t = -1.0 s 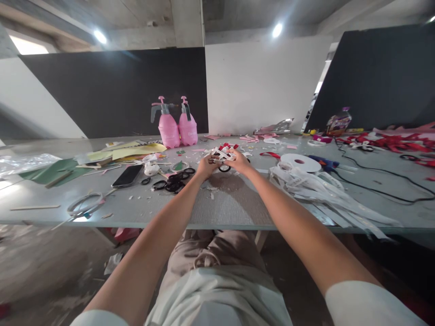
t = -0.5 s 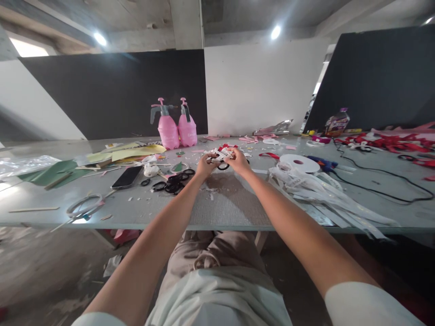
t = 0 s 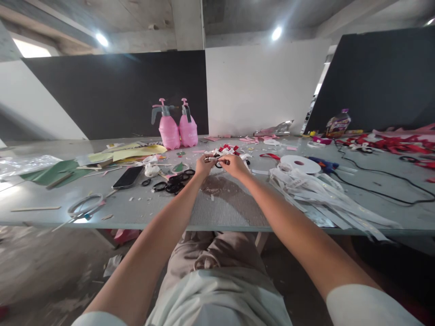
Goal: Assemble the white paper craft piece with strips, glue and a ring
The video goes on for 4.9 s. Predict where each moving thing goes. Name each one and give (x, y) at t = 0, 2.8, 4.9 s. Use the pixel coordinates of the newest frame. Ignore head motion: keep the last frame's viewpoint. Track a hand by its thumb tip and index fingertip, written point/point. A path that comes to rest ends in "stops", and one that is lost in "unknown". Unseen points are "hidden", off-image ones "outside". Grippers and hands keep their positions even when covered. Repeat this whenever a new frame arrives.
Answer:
left hand: (219, 160)/(214, 157) (216, 174)/(222, 172) (215, 174)/(222, 173)
right hand: (220, 163)/(217, 163) (278, 171)/(283, 170) unknown

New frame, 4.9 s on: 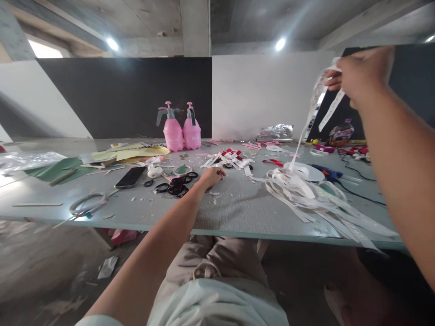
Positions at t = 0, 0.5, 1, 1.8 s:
long white printed strip: hidden (324, 90) (337, 105) (225, 156)
left hand: (218, 177)/(225, 177) (250, 184)/(262, 181) (271, 178)/(273, 168) (233, 123)/(238, 132)

